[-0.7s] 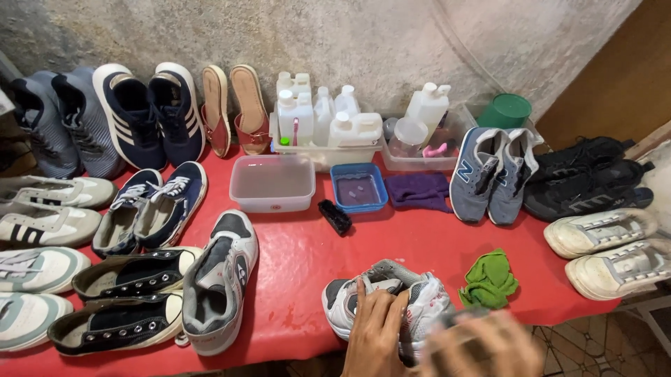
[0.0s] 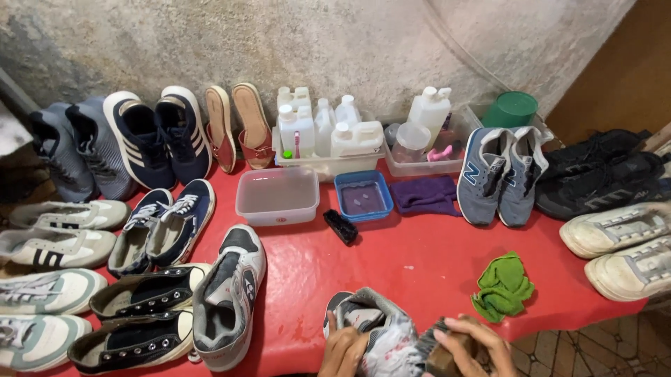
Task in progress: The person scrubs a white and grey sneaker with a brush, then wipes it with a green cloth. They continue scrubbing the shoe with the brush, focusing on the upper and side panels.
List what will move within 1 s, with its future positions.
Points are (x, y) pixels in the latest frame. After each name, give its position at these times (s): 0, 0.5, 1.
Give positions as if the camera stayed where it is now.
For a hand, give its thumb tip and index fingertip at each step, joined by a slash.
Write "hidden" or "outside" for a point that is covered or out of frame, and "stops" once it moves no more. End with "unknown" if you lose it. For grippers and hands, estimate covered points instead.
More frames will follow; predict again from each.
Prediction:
white and grey sneaker: (375, 333) (353, 336) (380, 330)
wooden scrub brush: (445, 349) (421, 363) (460, 360)
left hand: (362, 358)/(373, 335) (309, 328)/(316, 355) (366, 340)/(371, 337)
right hand: (430, 350)/(442, 333) (417, 351)/(427, 338) (426, 356)/(445, 343)

